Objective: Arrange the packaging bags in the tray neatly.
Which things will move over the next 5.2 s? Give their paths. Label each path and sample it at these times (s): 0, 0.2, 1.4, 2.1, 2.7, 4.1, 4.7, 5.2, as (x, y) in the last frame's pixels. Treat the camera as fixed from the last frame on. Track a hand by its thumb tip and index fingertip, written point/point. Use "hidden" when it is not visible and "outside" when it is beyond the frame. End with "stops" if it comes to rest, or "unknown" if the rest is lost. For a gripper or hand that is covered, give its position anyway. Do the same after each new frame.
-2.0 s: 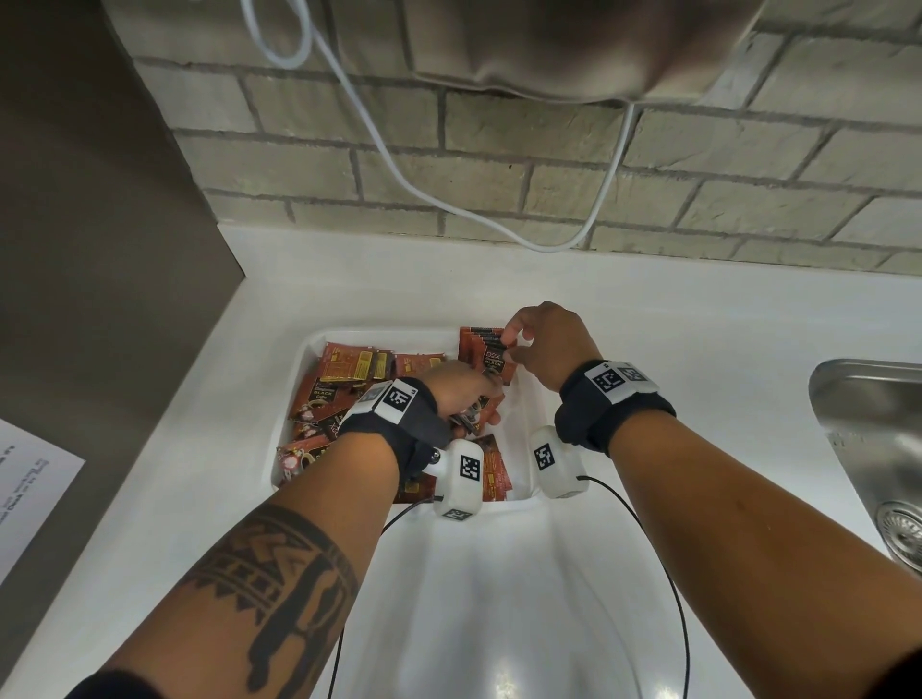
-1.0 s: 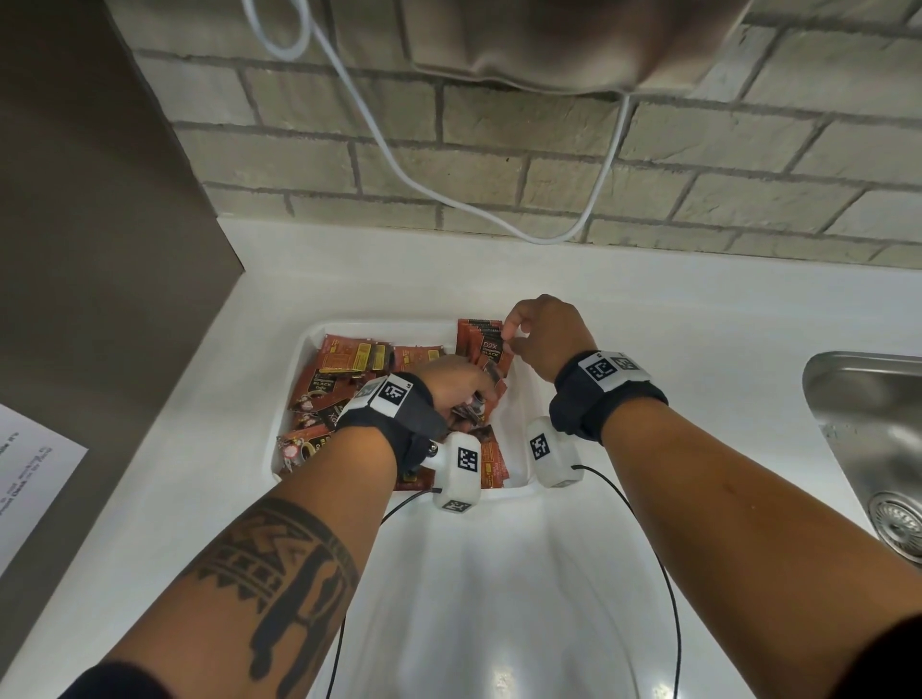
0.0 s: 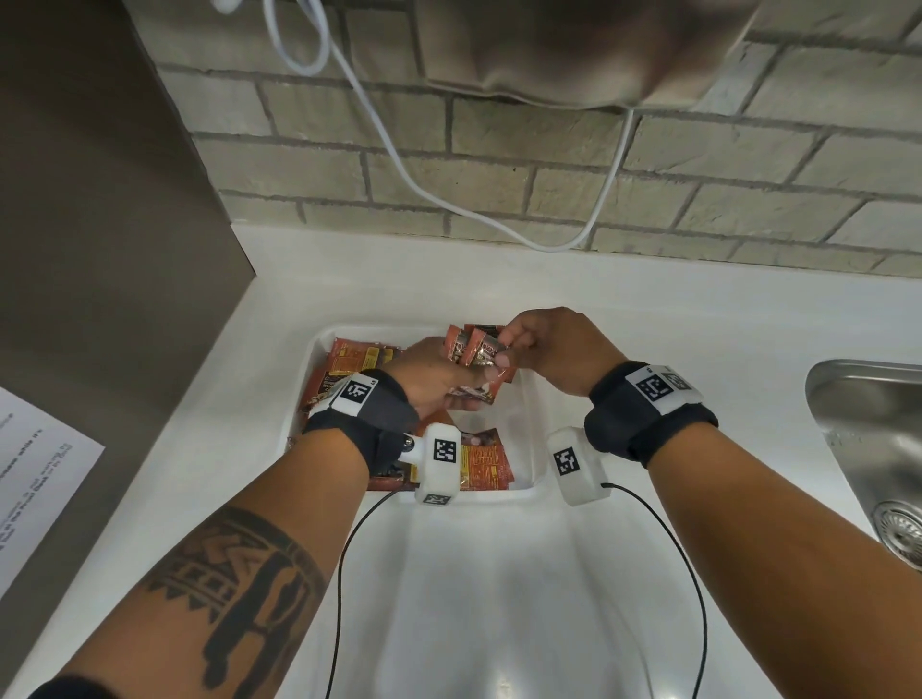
small bunch of orange coffee sachets: (460, 353) (449, 350) (482, 391) (481, 395) (479, 381) (474, 415) (477, 414) (475, 374)
orange and black coffee sachet: hidden hidden hidden hidden (483, 357) (501, 367) (502, 365) hidden
left hand: (500, 375)/(499, 365) (483, 370)/(483, 362) (492, 406)/(488, 412) (498, 402)/(492, 411) (506, 383)/(510, 377) (504, 402)/(499, 408) (508, 397)/(500, 409) (504, 371)/(512, 370)
right hand: (497, 357)/(499, 349) (513, 336)/(517, 332) (516, 349)/(509, 348) (519, 353)/(512, 345) (497, 362)/(499, 353) (518, 351)/(507, 352) (517, 354)/(507, 351) (502, 349)/(503, 346)

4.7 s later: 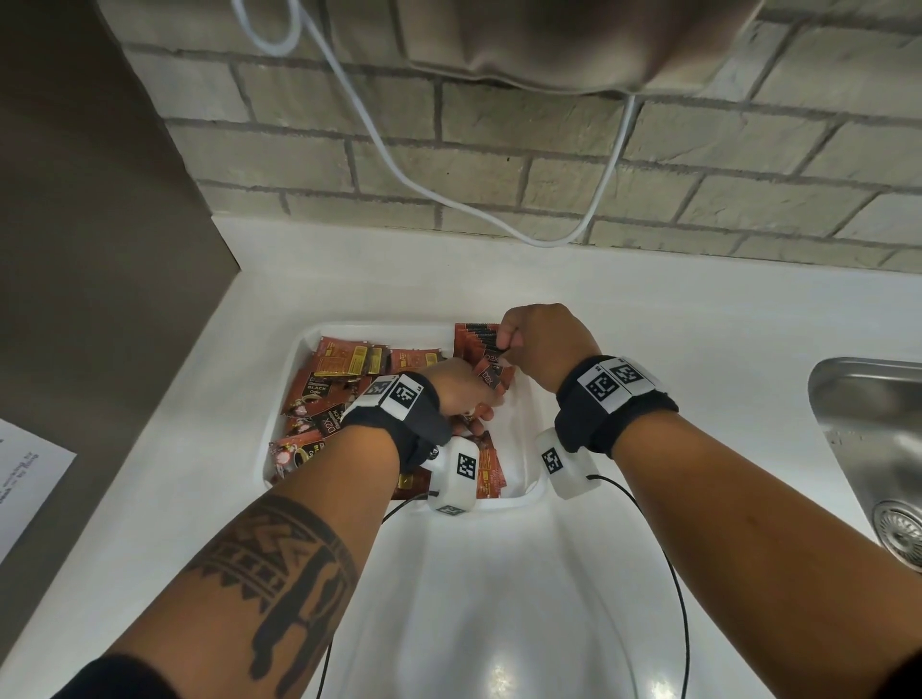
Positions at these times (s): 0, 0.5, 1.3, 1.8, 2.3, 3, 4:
small bunch of orange coffee sachets: (468, 417) (466, 377) (442, 355) hidden hidden hidden hidden
orange and black coffee sachet: hidden (477, 355) (491, 355) (493, 365) (493, 367) (494, 365) hidden
left hand: (501, 399)/(492, 411) (495, 374)/(504, 372) (474, 381)/(460, 384) (507, 408)/(484, 427) (507, 400)/(488, 416) (508, 402)/(494, 417) (508, 373)/(490, 366)
right hand: (510, 355)/(500, 351) (493, 350)/(494, 347) (525, 332)/(517, 338) (517, 356)/(505, 363) (512, 359)/(509, 356) (511, 367)/(508, 356) (505, 315)/(502, 321)

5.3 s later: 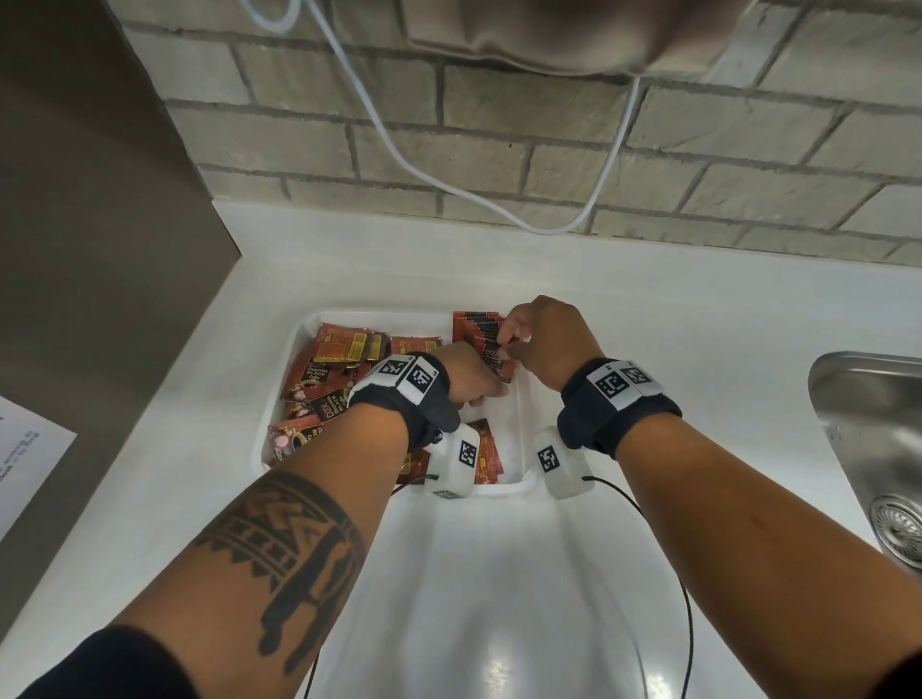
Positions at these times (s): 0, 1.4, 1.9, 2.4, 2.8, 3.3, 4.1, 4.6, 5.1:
large bunch of orange coffee sachets: hidden (425, 442) (439, 444) (446, 437) (447, 415) (436, 408) (430, 368) (405, 340) (371, 329)
left hand: (504, 388)/(480, 404) (403, 418)/(411, 391) (407, 457)/(437, 400) (414, 465)/(433, 400) (410, 456)/(406, 412) (399, 418)/(388, 391) (421, 356)/(438, 349) (394, 307)/(424, 313) (369, 310)/(388, 309)
right hand: (505, 351)/(501, 346) (459, 448)/(454, 411) (461, 459)/(464, 425) (463, 446)/(463, 410) (469, 426)/(471, 388) (467, 409)/(480, 408) (444, 337)/(432, 333) (410, 332)/(418, 333) (448, 330)/(457, 311)

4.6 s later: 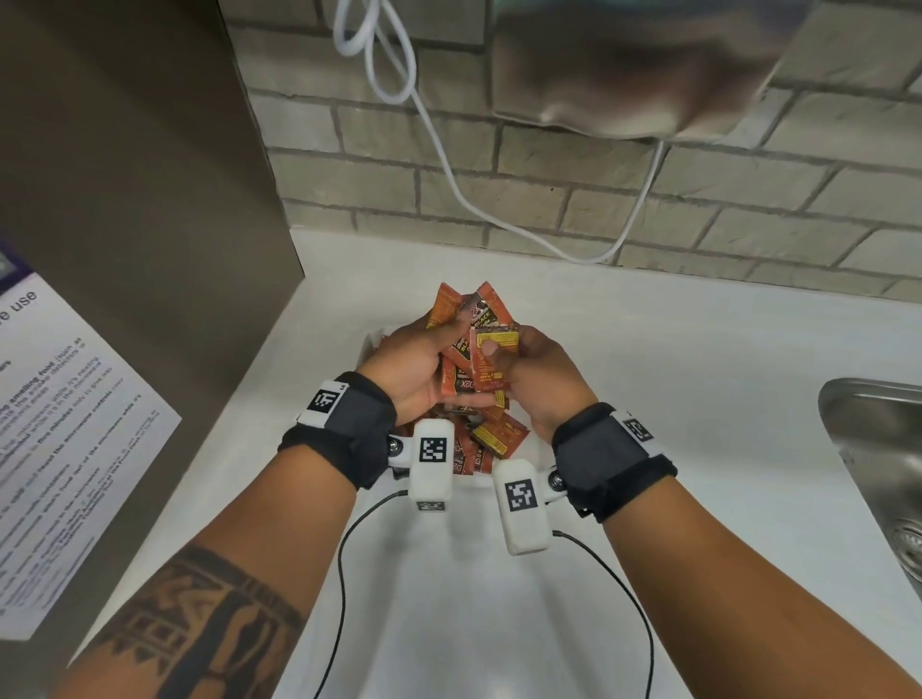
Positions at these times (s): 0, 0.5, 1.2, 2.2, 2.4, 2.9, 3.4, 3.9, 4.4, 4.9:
large bunch of orange coffee sachets: (473, 343) (448, 332) (454, 325) (455, 330) (461, 329) (454, 332) (476, 323) (487, 321) (478, 320) (515, 332)
left hand: (468, 314)/(487, 322) (447, 316)/(461, 317) (469, 318)/(478, 307) (476, 304)/(481, 321) (468, 292)/(483, 317) (452, 273)/(478, 322) (465, 305)/(462, 287) (471, 325)/(480, 300) (478, 329)/(459, 298) (455, 312)/(475, 297)
right hand: (477, 337)/(479, 339) (515, 333)/(525, 317) (471, 336)/(507, 310) (448, 343)/(476, 307) (453, 341)/(473, 311) (484, 311)/(485, 300) (517, 287)/(506, 295) (514, 304)/(506, 265) (481, 329)/(484, 295) (491, 342)/(481, 307)

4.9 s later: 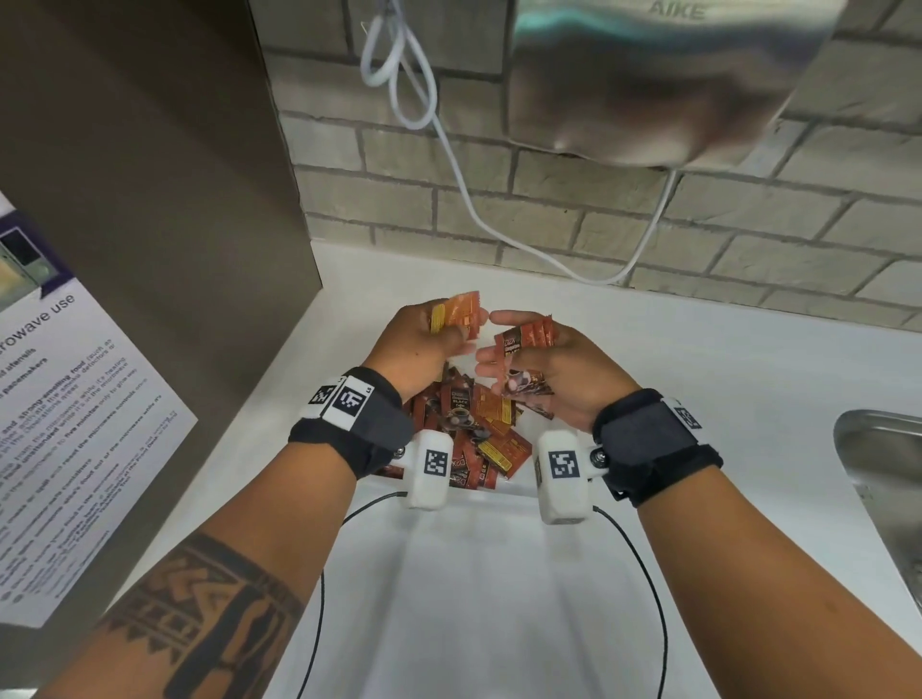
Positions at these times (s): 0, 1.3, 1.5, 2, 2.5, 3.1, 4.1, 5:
large bunch of orange coffee sachets: (523, 350) (532, 342) (542, 348) (536, 327) (516, 315) (517, 321) (527, 435) (508, 425)
orange and black coffee sachet: hidden hidden hidden hidden hidden (538, 322) (543, 389) (541, 387)
left hand: (465, 328)/(485, 315) (525, 369)/(568, 292) (535, 377)/(580, 291) (573, 305)/(572, 308) (551, 316)/(556, 284) (548, 336)/(547, 306) (556, 439)/(529, 439) (541, 425)/(519, 425)
right hand: (498, 359)/(490, 324) (507, 333)/(498, 321) (516, 342)/(507, 331) (523, 321)/(512, 305) (535, 294)/(552, 281) (540, 310)/(541, 295) (553, 390)/(547, 386) (556, 383)/(556, 369)

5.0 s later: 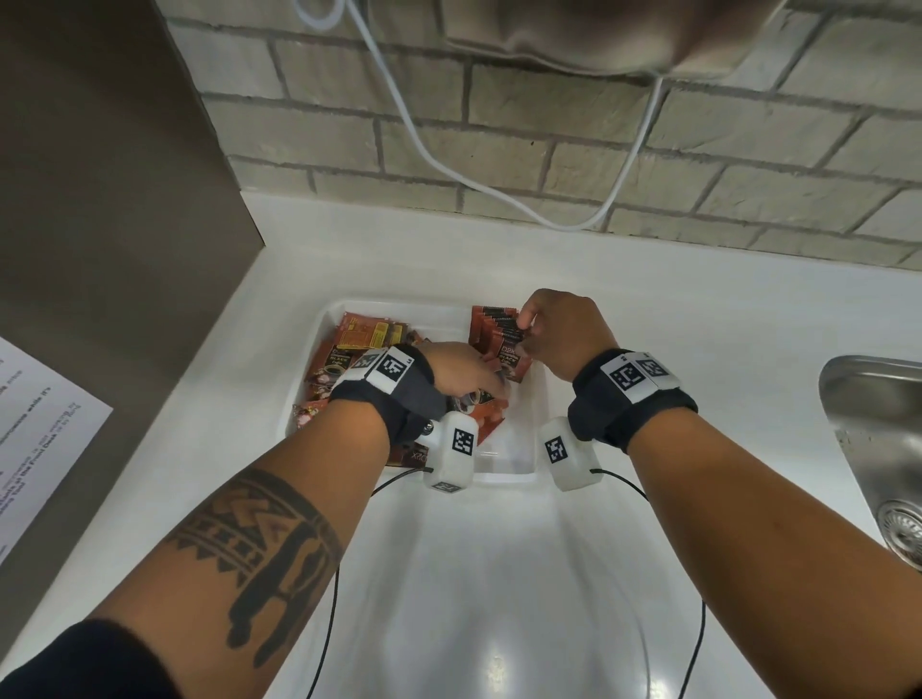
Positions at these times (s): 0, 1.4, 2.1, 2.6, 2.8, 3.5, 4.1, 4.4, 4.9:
large bunch of orange coffee sachets: (473, 393) (440, 385) (488, 397) hidden hidden hidden (450, 393) (472, 354) (480, 401)
orange and black coffee sachet: hidden hidden hidden hidden hidden hidden hidden (488, 345) (513, 371)
left hand: (507, 393)/(486, 393) (474, 390)/(450, 401) (519, 399)/(493, 404) (502, 397)/(477, 395) (481, 406)/(464, 402) (496, 407)/(470, 408) (471, 403)/(466, 407) (505, 377)/(501, 361) (511, 405)/(486, 413)
right hand: (524, 346)/(523, 330) (536, 334)/(526, 339) (522, 365)/(528, 326) (510, 364)/(534, 319) (509, 370)/(535, 320) (513, 362)/(534, 316) (523, 346)/(539, 336) (505, 353)/(510, 343) (529, 348)/(526, 357)

